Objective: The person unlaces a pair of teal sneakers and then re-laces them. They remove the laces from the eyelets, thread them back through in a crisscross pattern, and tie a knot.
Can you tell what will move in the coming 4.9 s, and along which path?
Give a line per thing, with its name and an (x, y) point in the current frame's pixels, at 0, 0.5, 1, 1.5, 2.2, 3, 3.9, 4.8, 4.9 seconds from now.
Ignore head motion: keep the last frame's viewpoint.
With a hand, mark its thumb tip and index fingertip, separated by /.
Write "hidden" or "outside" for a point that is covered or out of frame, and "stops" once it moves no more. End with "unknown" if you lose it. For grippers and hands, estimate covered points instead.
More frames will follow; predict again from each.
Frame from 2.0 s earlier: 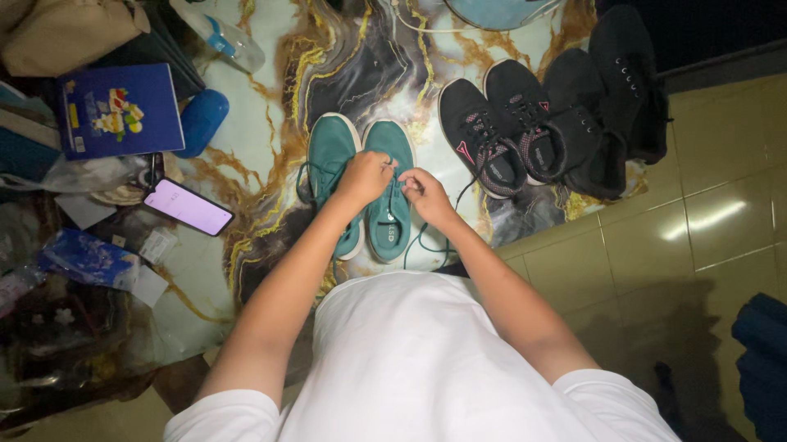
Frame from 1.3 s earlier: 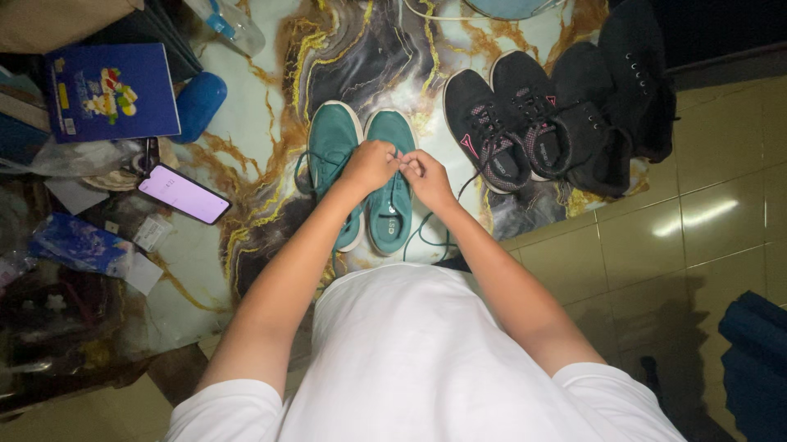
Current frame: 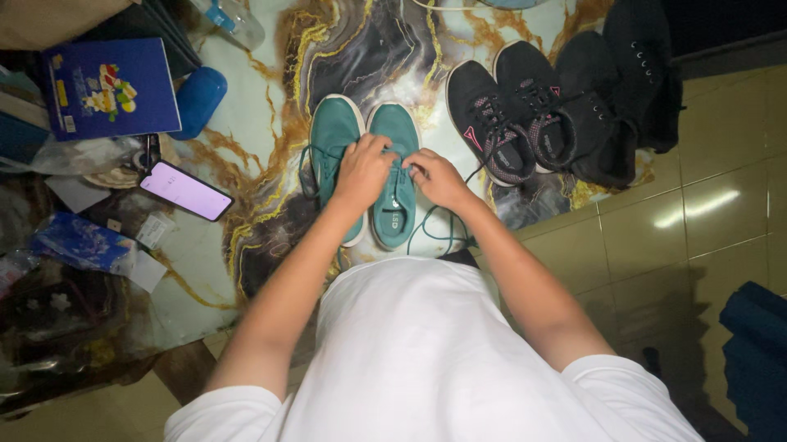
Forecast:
teal shoelace: (401, 169) (404, 181) (397, 178) (432, 208) (420, 211) (444, 209) (449, 207) (376, 216) (385, 223)
left hand: (387, 167)/(394, 160) (397, 174)/(397, 170) (388, 188)/(388, 167) (396, 186)/(394, 171) (396, 203)/(393, 174) (388, 194)/(390, 170) (329, 205)/(330, 202) (336, 170)/(351, 154) (339, 170)/(352, 154)
right hand: (413, 173)/(404, 168) (407, 180)/(412, 179) (399, 177)/(407, 175) (449, 238)/(460, 238) (407, 177)/(413, 174) (491, 260)/(497, 258) (518, 235)/(512, 238) (390, 237)/(379, 219) (379, 245)/(372, 237)

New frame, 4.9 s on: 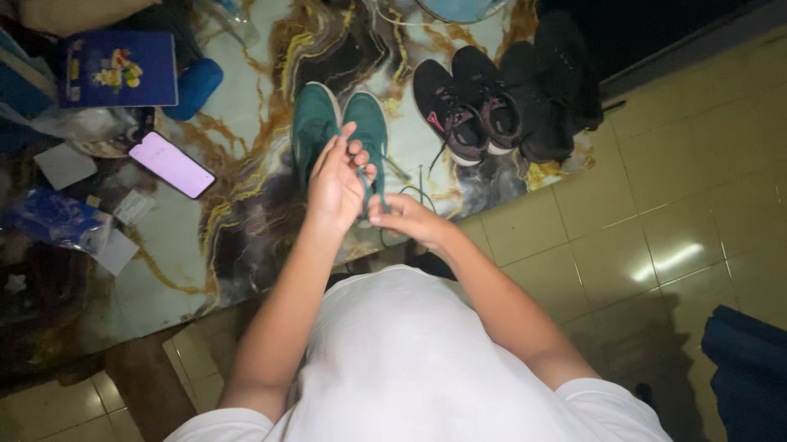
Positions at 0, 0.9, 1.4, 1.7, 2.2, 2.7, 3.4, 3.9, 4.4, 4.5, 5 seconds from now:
teal shoelace: (379, 196) (397, 195) (402, 189) (407, 168) (398, 170) (392, 167) (384, 165) (399, 184) (392, 160) (386, 160) (390, 169)
left hand: (339, 140)/(351, 128) (368, 199)/(362, 179) (398, 191)/(398, 191) (369, 151)/(372, 151) (367, 159)/(371, 156) (368, 153)/(368, 153) (366, 154)/(373, 153) (365, 148)/(373, 149) (368, 151)/(380, 149) (370, 149)/(383, 145) (347, 155)/(349, 139)
right hand: (373, 219)/(366, 213) (391, 215)/(388, 215) (407, 196)/(407, 194) (412, 178)/(410, 174) (412, 168)/(406, 172) (395, 175)/(391, 178) (381, 176)/(381, 174) (434, 176)/(440, 169) (382, 173)/(385, 163) (376, 171)/(382, 164) (396, 182)/(395, 181)

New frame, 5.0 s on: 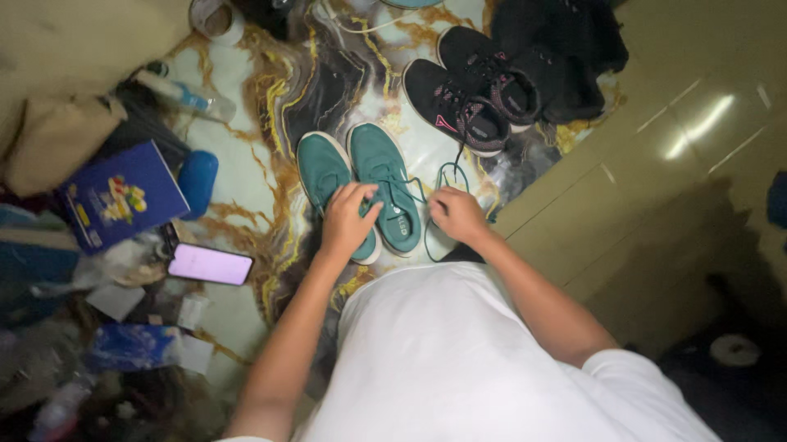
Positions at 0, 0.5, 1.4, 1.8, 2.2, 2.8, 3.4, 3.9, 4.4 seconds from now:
teal sneaker: (385, 187) (386, 182) (390, 179) (394, 183) stops
teal shoelace: (423, 196) (447, 197) (456, 192) (455, 191) (460, 193) (444, 195) (457, 171) (431, 191) (425, 187)
left hand: (380, 206)/(377, 191) (395, 217)/(398, 199) (392, 211)/(385, 183) (397, 202)/(382, 170) (400, 202)/(391, 173) (403, 203)/(398, 176) (404, 208)/(391, 172) (432, 219)/(436, 206) (408, 213)/(404, 210)
right hand: (434, 207)/(433, 206) (507, 220)/(507, 219) (574, 200)/(562, 197) (590, 183)/(583, 178) (591, 190)/(591, 191) (462, 185)/(446, 173) (617, 133)/(619, 110) (438, 157)/(431, 140) (452, 158)/(466, 123)

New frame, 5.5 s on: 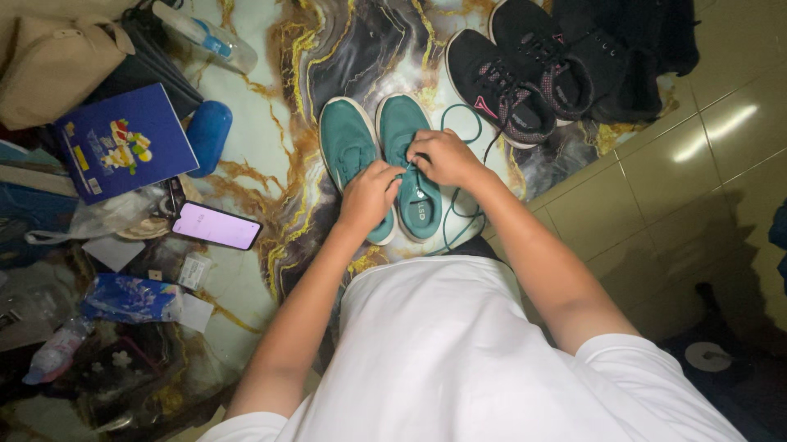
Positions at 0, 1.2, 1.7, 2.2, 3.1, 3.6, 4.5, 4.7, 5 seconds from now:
teal shoelace: (409, 169) (409, 175) (409, 167) (388, 173) (306, 185) (394, 180) (429, 191) (426, 190) (419, 196)
left hand: (399, 183)/(403, 171) (406, 183)/(399, 176) (402, 179)/(394, 184) (275, 197)/(279, 193) (82, 240)/(90, 228) (104, 233)/(125, 233) (418, 222)/(415, 217) (406, 221)/(401, 217) (422, 209)/(415, 199)
right hand: (416, 162)/(412, 159) (413, 171)/(409, 172) (417, 158)/(408, 146) (433, 180)/(434, 169) (435, 180)/(436, 178) (551, 139)/(549, 124) (454, 161)/(452, 144) (450, 189)/(450, 169) (428, 208)/(417, 193)

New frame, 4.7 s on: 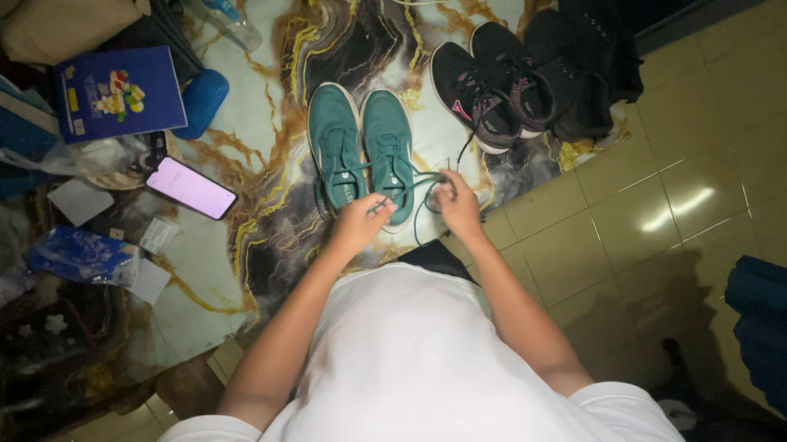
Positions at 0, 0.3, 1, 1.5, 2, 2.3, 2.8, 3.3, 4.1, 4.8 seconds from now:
teal sneaker: (389, 157) (389, 157) (403, 150) (406, 149) (406, 149) (404, 151) (400, 155) (398, 160) (397, 164) (388, 169)
teal shoelace: (416, 184) (408, 187) (397, 169) (398, 171) (398, 172) (397, 171) (380, 170) (324, 164) (304, 177) (354, 185)
left hand: (392, 210)/(388, 207) (410, 199)/(404, 189) (392, 178)/(388, 171) (393, 181)/(390, 174) (397, 179)/(395, 176) (395, 176)/(395, 177) (354, 172)/(354, 172) (213, 149)/(219, 153) (187, 171)/(190, 173) (309, 189)/(328, 175)
right hand: (439, 187)/(440, 168) (415, 201)/(407, 184) (407, 174)/(406, 171) (407, 177)/(409, 175) (407, 178)/(409, 177) (406, 179)/(407, 174) (414, 188)/(431, 155) (413, 191)/(436, 155) (418, 189)/(435, 155) (400, 164)/(394, 141)

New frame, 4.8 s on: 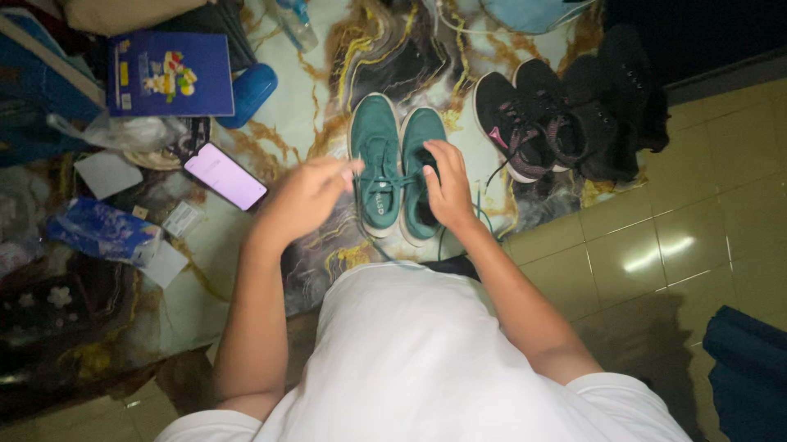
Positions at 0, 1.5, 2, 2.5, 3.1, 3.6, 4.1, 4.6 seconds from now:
teal shoelace: (387, 182) (431, 185) (428, 181) (428, 182) (430, 181) (465, 180) (491, 201) (490, 208)
left hand: (344, 178)/(363, 168) (422, 180)/(420, 179) (422, 181)/(417, 183) (422, 183)/(418, 184) (425, 182)/(421, 182) (424, 192)/(421, 161) stops
right hand: (427, 170)/(426, 148) (431, 190)/(433, 183) (430, 187)/(427, 183) (428, 191)/(431, 182) (437, 180)/(433, 178) (502, 175)/(496, 173) (620, 234)/(618, 233) (636, 257)/(639, 259)

